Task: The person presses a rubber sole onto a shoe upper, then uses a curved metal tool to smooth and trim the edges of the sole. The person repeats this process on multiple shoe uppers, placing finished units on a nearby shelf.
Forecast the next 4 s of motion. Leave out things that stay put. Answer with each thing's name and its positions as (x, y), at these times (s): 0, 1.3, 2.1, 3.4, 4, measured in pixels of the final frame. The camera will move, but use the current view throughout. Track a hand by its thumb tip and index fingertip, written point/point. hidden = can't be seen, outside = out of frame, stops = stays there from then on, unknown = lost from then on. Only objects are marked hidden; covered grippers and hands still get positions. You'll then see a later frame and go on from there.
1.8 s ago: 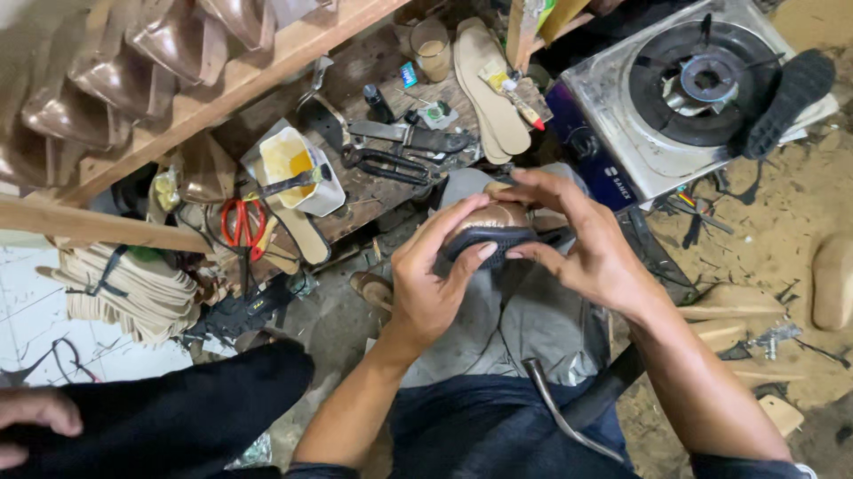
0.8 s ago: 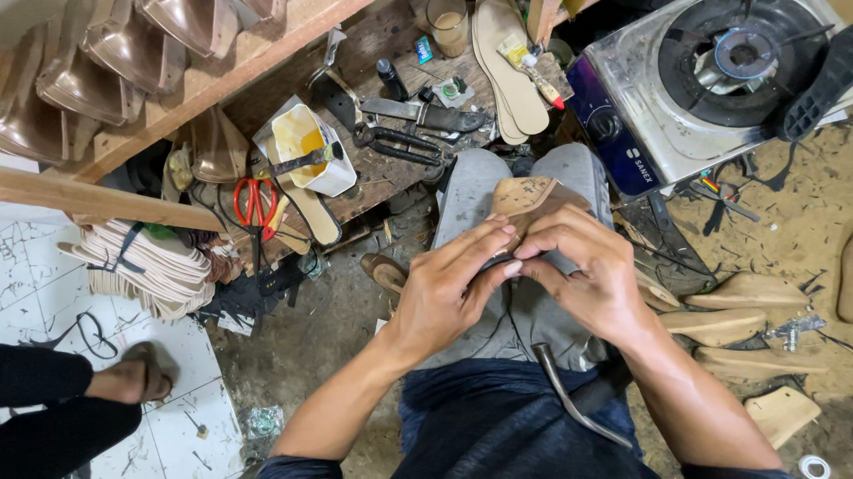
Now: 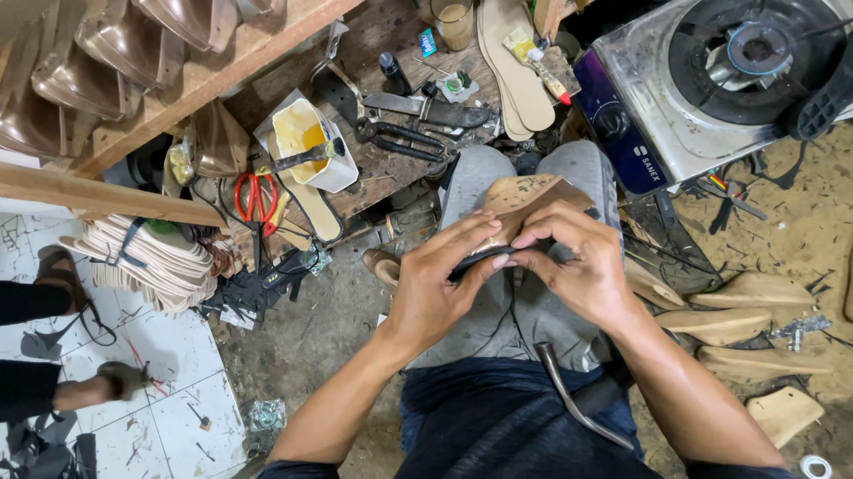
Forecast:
left hand: (502, 262)/(497, 224) (524, 257)/(516, 232) (542, 234)/(521, 226) (515, 238)/(503, 230) (516, 231)/(506, 225)
right hand: (513, 257)/(522, 240) (564, 244)/(570, 213) (574, 236)/(575, 202) (544, 243)/(537, 221) (536, 221)/(548, 195)

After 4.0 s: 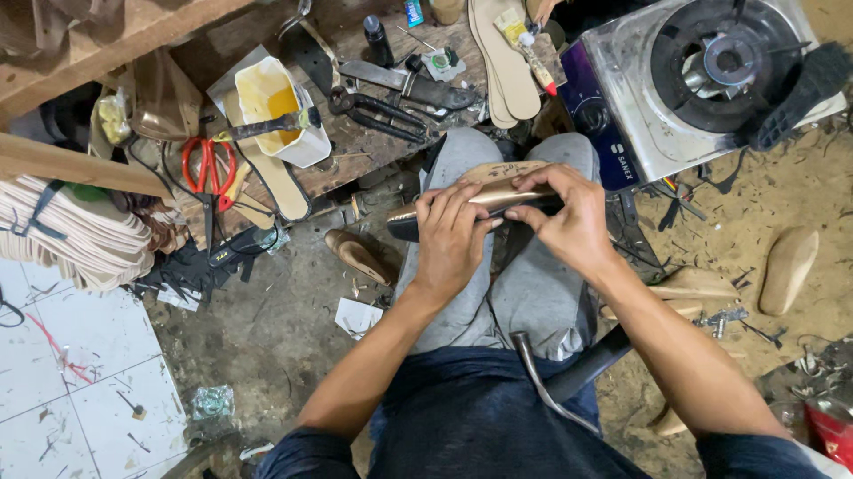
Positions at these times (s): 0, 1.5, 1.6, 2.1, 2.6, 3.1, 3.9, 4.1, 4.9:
bronze shoe with black sole on wooden last: (489, 200) (476, 215) (475, 216) (477, 215) (485, 221) (491, 214) (488, 177) (495, 176) (508, 229)
left hand: (490, 220)/(482, 214) (467, 250)/(458, 199) (466, 249)/(456, 201) (465, 239)/(459, 206) (443, 250)/(440, 213) (416, 219)/(425, 198) (496, 217)/(465, 142) (497, 250)/(467, 145) (494, 216)/(499, 190)
right hand: (511, 211)/(525, 186) (481, 240)/(483, 192) (479, 240)/(481, 193) (490, 244)/(486, 193) (516, 244)/(507, 192) (543, 241)/(528, 183) (474, 298)/(514, 203) (477, 297)/(519, 202) (522, 214)/(526, 183)

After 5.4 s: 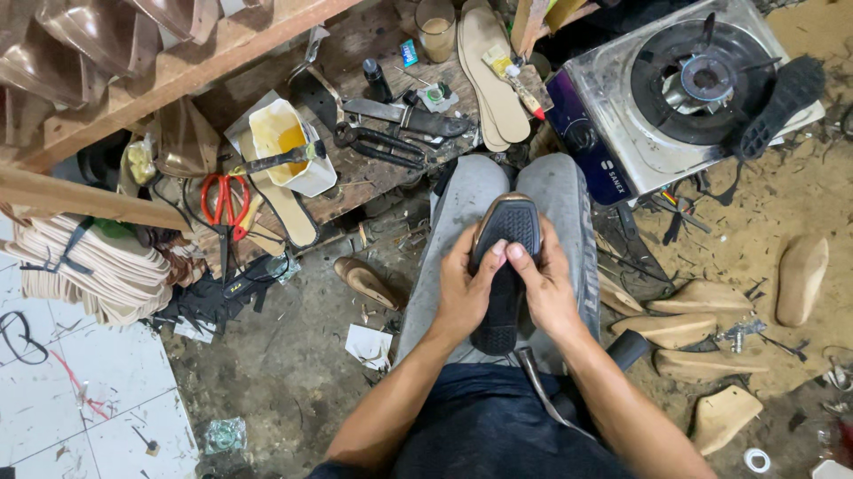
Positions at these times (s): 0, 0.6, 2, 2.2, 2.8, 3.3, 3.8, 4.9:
bronze shoe with black sole on wooden last: (504, 270) (504, 294) (490, 299) (493, 314) (496, 321) (502, 333) (505, 340) (520, 350)
curved metal hammer with black handle: (560, 399) (560, 399) (564, 408) (581, 415) (593, 310) (601, 297) (597, 296) (566, 178)
left hand: (501, 245)/(503, 230) (507, 252)/(510, 249) (503, 223)/(512, 208) (525, 263)/(518, 227) (516, 216)/(540, 244) (517, 224)/(543, 264) (515, 232)/(545, 273) (528, 240)/(550, 274)
right hand: (513, 248)/(520, 216) (517, 246)/(504, 235) (589, 413)/(561, 389) (600, 438)/(574, 407) (589, 305)/(572, 291) (571, 314)/(563, 300) (590, 314)/(575, 303) (544, 250)/(531, 241)

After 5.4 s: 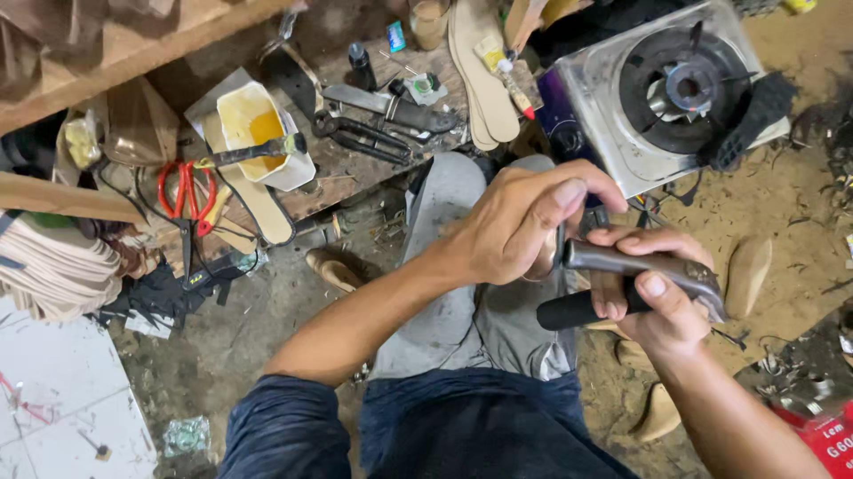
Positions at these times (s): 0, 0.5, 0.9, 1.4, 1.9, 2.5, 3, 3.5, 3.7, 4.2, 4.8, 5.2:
bronze shoe with black sole on wooden last: (533, 250) (513, 236) (494, 241) (490, 240) (491, 241) (484, 253) (493, 260) (505, 264) (505, 265) (507, 270) (506, 275) (506, 284)
curved metal hammer with black handle: (633, 277) (631, 343) (623, 344) (622, 360) (663, 346) (586, 358) (600, 426) (615, 396) (617, 396) (621, 379) (625, 355) (614, 307)
left hand: (551, 182)/(591, 205) (565, 183)/(592, 220) (567, 213)/(587, 250) (568, 233)/(582, 272) (571, 253)/(581, 284) (493, 252)/(498, 242) (510, 268)/(523, 265) (522, 295)/(506, 273) (525, 299)/(509, 275) (526, 305)/(502, 277) (523, 312)/(503, 282) (524, 323)/(506, 292)
right hand: (656, 283)/(633, 253) (597, 324)/(599, 298) (610, 332)/(603, 302) (607, 349)/(603, 317) (606, 336)/(597, 305) (579, 350)/(568, 325) (571, 394)/(577, 376) (614, 377)/(601, 357) (600, 379)/(587, 363) (602, 359)/(593, 346) (599, 347)/(596, 336) (580, 301)/(576, 294)

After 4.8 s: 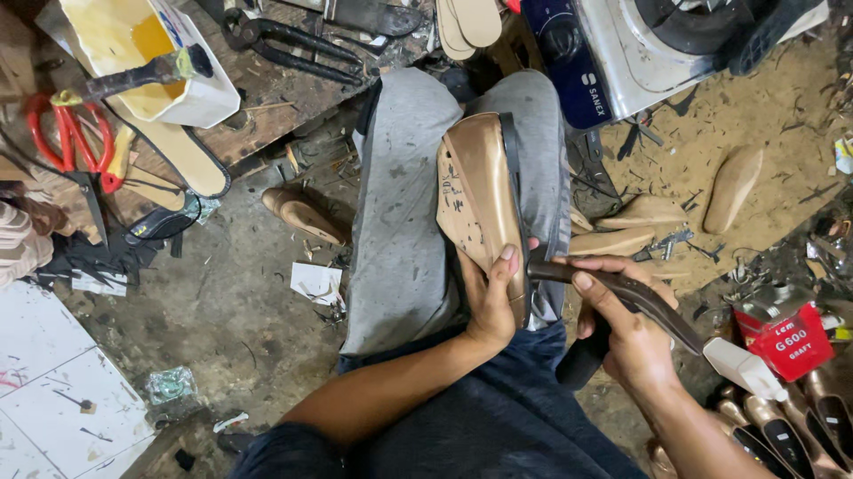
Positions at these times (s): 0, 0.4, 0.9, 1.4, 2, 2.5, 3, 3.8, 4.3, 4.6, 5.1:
bronze shoe with black sole on wooden last: (486, 209) (486, 219) (490, 218) (468, 265) (474, 267) (484, 274) (483, 261) (507, 21) (489, 54) (489, 49) (502, 2)
curved metal hammer with black handle: (613, 295) (606, 246) (598, 200) (565, 267) (579, 243) (597, 207) (591, 254) (519, 389) stops
left hand: (505, 250)/(484, 216) (507, 262)/(487, 227) (511, 258)/(488, 226) (459, 231)/(442, 182) (482, 202)/(487, 187) (493, 217)/(493, 201) (480, 285)/(468, 232) outside (466, 82)/outside (461, 89)/outside outside
right hand: (584, 283)/(581, 270) (567, 236)/(562, 228) (563, 194)/(562, 183) (558, 251)/(537, 242) (561, 240)/(551, 227) (565, 222)/(558, 209) (565, 249)/(559, 227) outside outside outside (495, 213)/(493, 198)

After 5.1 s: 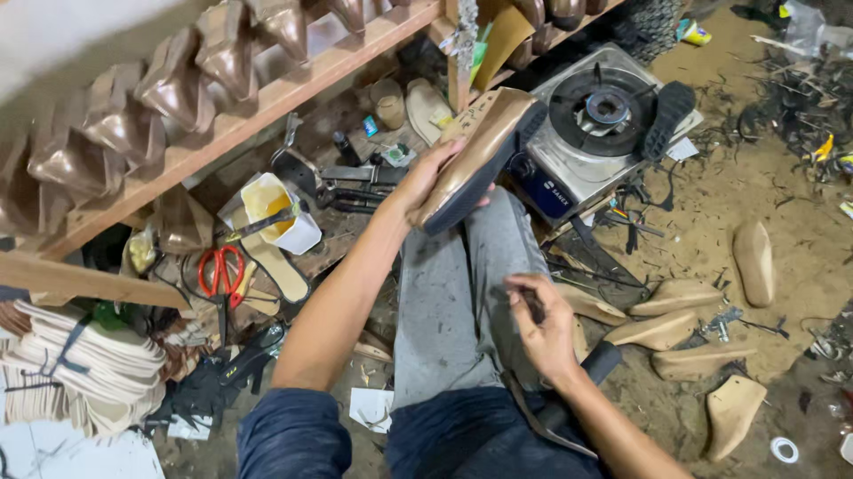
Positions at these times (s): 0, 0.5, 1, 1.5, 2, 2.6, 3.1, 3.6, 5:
bronze shoe with black sole on wooden last: (480, 157) (573, 102) (584, 94) (578, 114) (485, 310) (483, 344) (487, 340) (491, 347) (462, 258)
curved metal hammer with black handle: (557, 406) (557, 406) (557, 406) (541, 403) (595, 419) (586, 322) (607, 333) (615, 325) (574, 286)
left hand: (461, 135)/(490, 150) (578, 66)/(598, 96) (580, 109)/(590, 79) (582, 115)/(569, 83) (478, 316)/(451, 273) (487, 293)/(493, 283) (491, 294)/(502, 291) (495, 302)/(505, 297) (453, 241)/(461, 237)
right hand: (515, 296)/(509, 283) (488, 319)/(482, 309) (483, 322)/(479, 309) (504, 372)/(496, 360) (610, 434)/(576, 397) (566, 294)/(548, 288) (557, 305)/(546, 296) (558, 303)/(546, 298) (567, 270)/(545, 257)

